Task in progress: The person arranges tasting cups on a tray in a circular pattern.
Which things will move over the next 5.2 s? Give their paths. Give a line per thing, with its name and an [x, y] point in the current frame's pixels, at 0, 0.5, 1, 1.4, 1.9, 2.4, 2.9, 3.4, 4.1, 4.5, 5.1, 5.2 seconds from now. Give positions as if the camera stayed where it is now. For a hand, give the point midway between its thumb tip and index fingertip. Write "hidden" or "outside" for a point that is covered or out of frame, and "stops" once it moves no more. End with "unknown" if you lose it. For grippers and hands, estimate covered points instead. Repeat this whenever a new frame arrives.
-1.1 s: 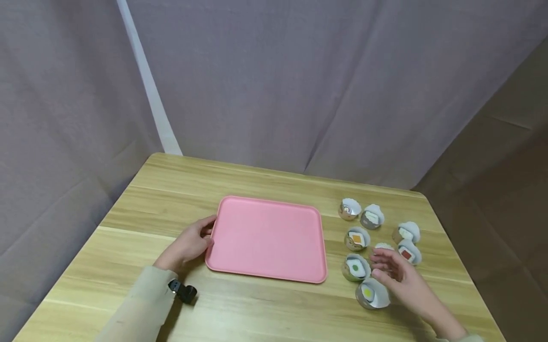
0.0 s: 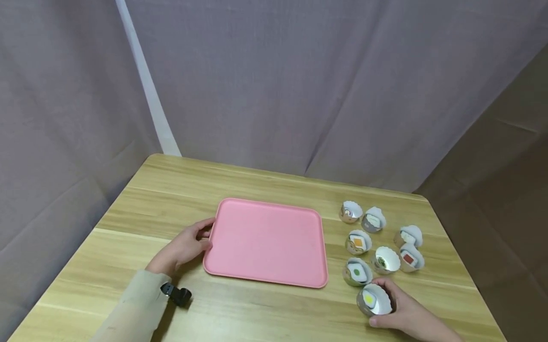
tasting cup with yellow-centred sample: [373, 300] [372, 299] [378, 296] [385, 274] [343, 241] [299, 231] [292, 226] [287, 224] [278, 214] [275, 210] stops
right hand: [378, 298] [376, 298] [380, 292] [384, 273] [346, 240] [303, 232] [297, 227] [292, 226] [288, 217] stops

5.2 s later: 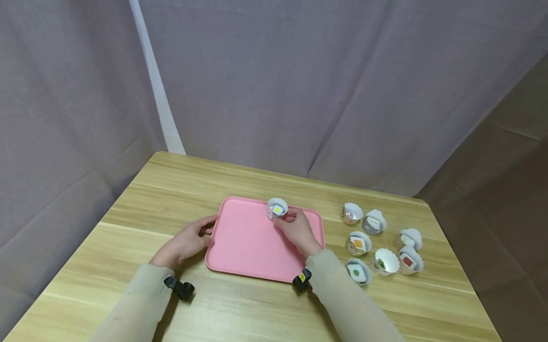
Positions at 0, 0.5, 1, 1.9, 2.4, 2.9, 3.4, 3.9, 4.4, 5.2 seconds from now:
tasting cup with green-dot sample: [358, 272] [358, 272] [358, 272] [358, 272] [357, 273] [355, 273] [354, 273] [353, 271] [348, 258] [328, 241]
right hand: [289, 216] [306, 227] [342, 239] [370, 264] [363, 267] [357, 273] [354, 274] [354, 271] [349, 257] [330, 241]

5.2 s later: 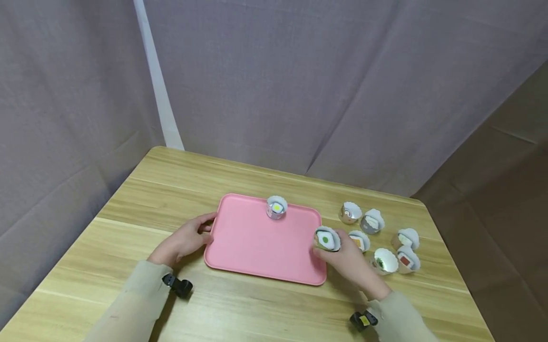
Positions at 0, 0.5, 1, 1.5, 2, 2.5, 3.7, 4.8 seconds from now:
tasting cup with green-dot sample: [327, 240] [317, 234] [312, 227] [305, 223] [301, 222] [299, 220] [296, 221] [294, 221]
right hand: [329, 240] [320, 235] [315, 230] [309, 224] [305, 222] [303, 221] [305, 222] [383, 244]

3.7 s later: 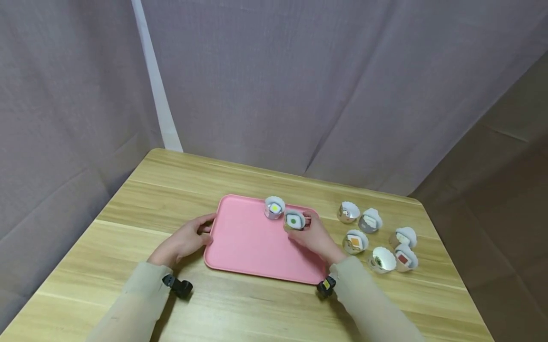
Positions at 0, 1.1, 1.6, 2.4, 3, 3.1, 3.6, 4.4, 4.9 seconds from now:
white tasting cup with dark green garnish: [383, 260] [383, 260] [383, 260] [380, 263] [376, 265] [375, 265] [375, 266] [376, 256] [363, 249]
right hand: [304, 221] [381, 242] [392, 245] [384, 252] [378, 255] [378, 258] [377, 262] [379, 253] [366, 246]

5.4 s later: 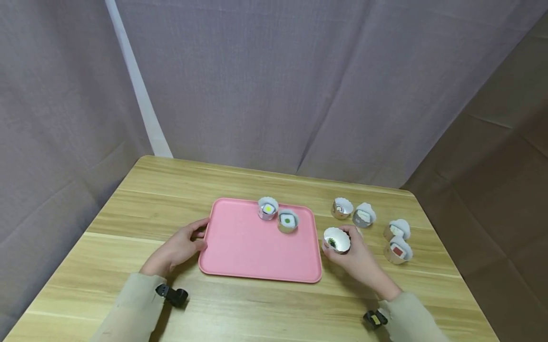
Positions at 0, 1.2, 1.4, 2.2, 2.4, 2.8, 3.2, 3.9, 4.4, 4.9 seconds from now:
white tasting cup with dark green garnish: [337, 241] [310, 239] [307, 238] [301, 235] stops
right hand: [339, 239] [314, 237] [311, 236] [305, 235] [304, 235] [303, 234] [319, 230] [362, 231] [356, 237] [353, 238]

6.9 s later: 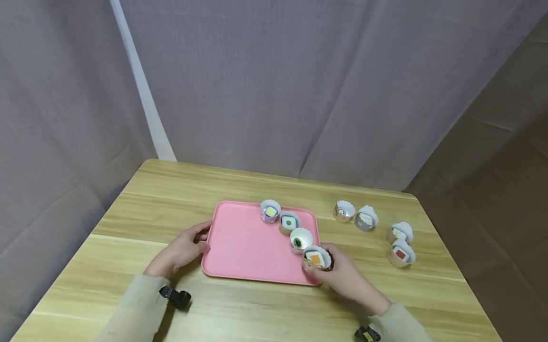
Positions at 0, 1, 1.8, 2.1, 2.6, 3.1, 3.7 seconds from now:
tasting cup with orange-square sample: [317, 259] [297, 263] [289, 258] stops
right hand: [319, 258] [303, 264] [303, 265] [306, 262] [337, 250] [364, 244] [401, 238]

